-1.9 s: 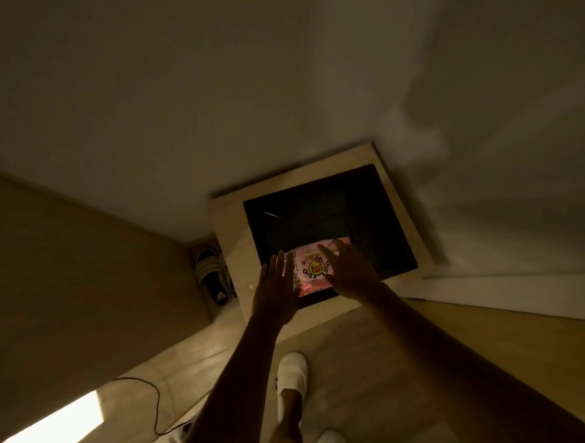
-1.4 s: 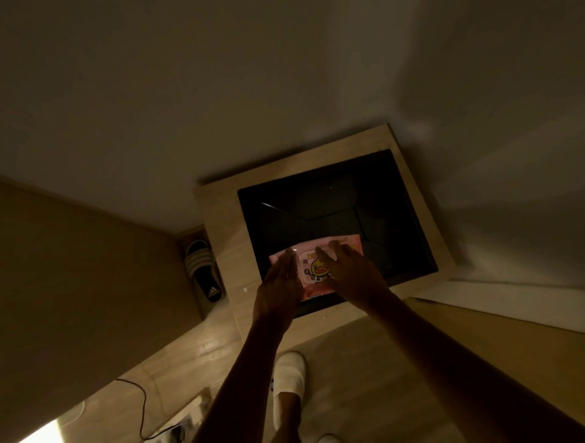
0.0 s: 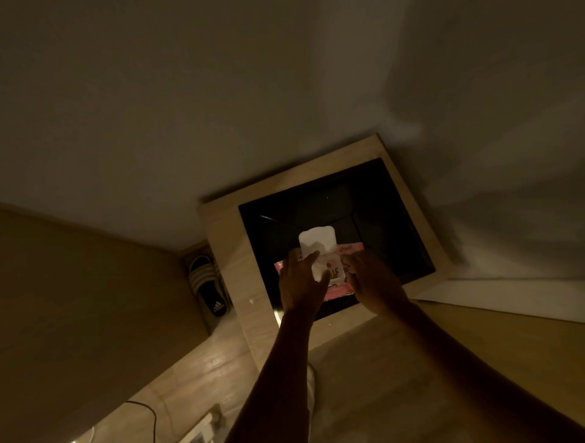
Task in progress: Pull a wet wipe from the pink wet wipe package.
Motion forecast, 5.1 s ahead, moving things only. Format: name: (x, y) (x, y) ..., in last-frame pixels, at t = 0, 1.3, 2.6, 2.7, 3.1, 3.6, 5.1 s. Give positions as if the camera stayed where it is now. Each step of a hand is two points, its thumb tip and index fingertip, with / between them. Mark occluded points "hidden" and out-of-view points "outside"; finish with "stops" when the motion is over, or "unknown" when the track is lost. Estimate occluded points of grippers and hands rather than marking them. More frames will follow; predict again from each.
pink wet wipe package: (323, 271) (325, 275) (352, 299) stops
left hand: (328, 272)/(316, 251) (304, 276)/(300, 253) unknown
right hand: (347, 275)/(343, 255) (338, 259)/(340, 261) unknown

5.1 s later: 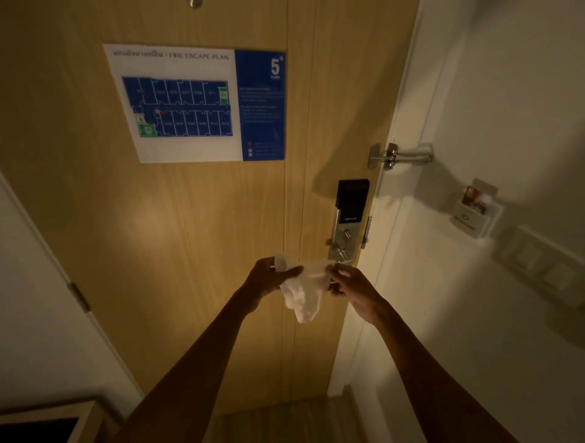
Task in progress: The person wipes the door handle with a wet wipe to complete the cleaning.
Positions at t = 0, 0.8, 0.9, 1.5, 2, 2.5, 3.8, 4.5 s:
white wet wipe: (304, 290) (343, 280) (344, 276) (357, 268) (334, 272) (330, 260) (346, 269) (357, 276)
left hand: (301, 268)/(294, 263) (318, 269)/(310, 264) (318, 280)/(311, 270) (344, 254)/(337, 250) (346, 237)/(343, 231) (325, 240)/(324, 230) (325, 260)/(320, 253) (334, 263)/(332, 250)
right hand: (327, 266)/(321, 269) (368, 267)/(362, 253) (368, 263)/(359, 249) (347, 241)/(346, 232) (357, 254)/(345, 250) (355, 247)/(340, 245) (356, 254)/(356, 247) (372, 266)/(377, 263)

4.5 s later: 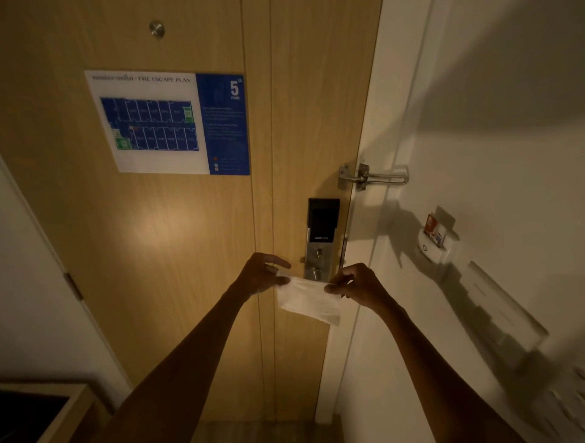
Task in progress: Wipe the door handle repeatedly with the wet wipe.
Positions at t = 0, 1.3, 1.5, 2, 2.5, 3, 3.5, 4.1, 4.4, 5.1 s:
white wet wipe: (309, 299) (329, 305) (341, 293) (314, 274) (299, 275) (288, 289) (288, 292) (297, 285) (298, 283) (327, 289)
left hand: (287, 283)/(288, 269) (284, 293)/(282, 295) (273, 287)/(273, 286) stops
right hand: (326, 290)/(331, 287) (337, 292)/(332, 295) (353, 282)/(348, 283) (307, 288)/(309, 268) (288, 285)/(288, 268) (281, 286)/(279, 275) (286, 292)/(287, 282) (296, 290)/(299, 284) (297, 288)/(299, 283) (329, 281)/(328, 274)

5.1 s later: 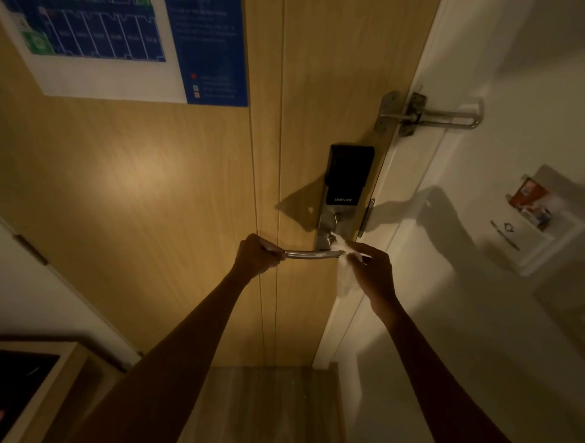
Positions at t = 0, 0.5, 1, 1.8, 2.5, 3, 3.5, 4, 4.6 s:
white wet wipe: (346, 263) (333, 257) (321, 266) (329, 254) (325, 261) (326, 252) (327, 253) (325, 259) (323, 258)
right hand: (349, 254)/(348, 244) (326, 258)/(336, 250) (312, 257)/(314, 248) (328, 244)/(335, 238) (327, 249)/(335, 246) (330, 264)/(328, 250) (330, 264)/(330, 247) (325, 265)/(322, 250) (325, 265)/(325, 254)

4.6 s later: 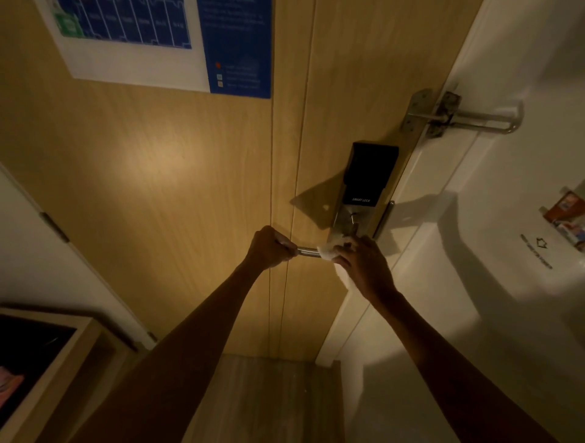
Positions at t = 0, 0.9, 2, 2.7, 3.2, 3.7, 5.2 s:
white wet wipe: (335, 258) (348, 257) (312, 266) (314, 270) (308, 264) (343, 255) (317, 266)
left hand: (294, 251)/(292, 248) (294, 251)/(294, 249) (292, 250)/(294, 248) (289, 252)/(293, 250) (288, 247)/(294, 247) (291, 249)/(294, 246) (287, 225)/(297, 249)
right hand: (337, 265)/(338, 253) (348, 266)/(346, 248) (302, 254)/(305, 246) (295, 249)/(298, 251) (298, 255)/(302, 251) (307, 259)/(312, 250) (315, 257)/(312, 250)

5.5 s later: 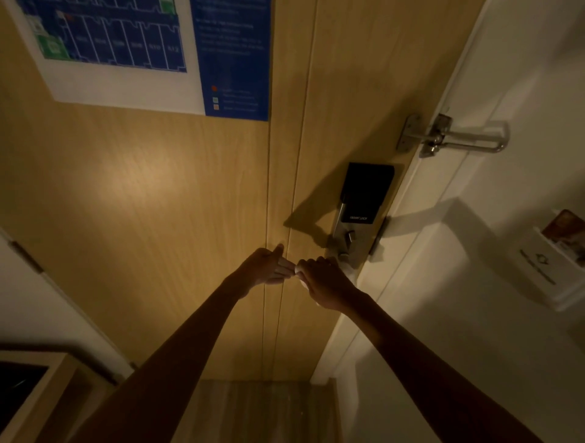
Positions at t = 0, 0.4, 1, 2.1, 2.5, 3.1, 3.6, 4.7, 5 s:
white wet wipe: (304, 279) (318, 286) (347, 277) (331, 291) (352, 268) (343, 260) (339, 266) (331, 268) (317, 269)
right hand: (300, 275)/(300, 269) (306, 277)/(305, 270) (305, 285)/(309, 272) (350, 273)/(348, 277) (355, 265)/(352, 269) (341, 274)/(333, 259) (337, 280)/(332, 265) (326, 281)/(326, 266) (313, 278)/(315, 267)

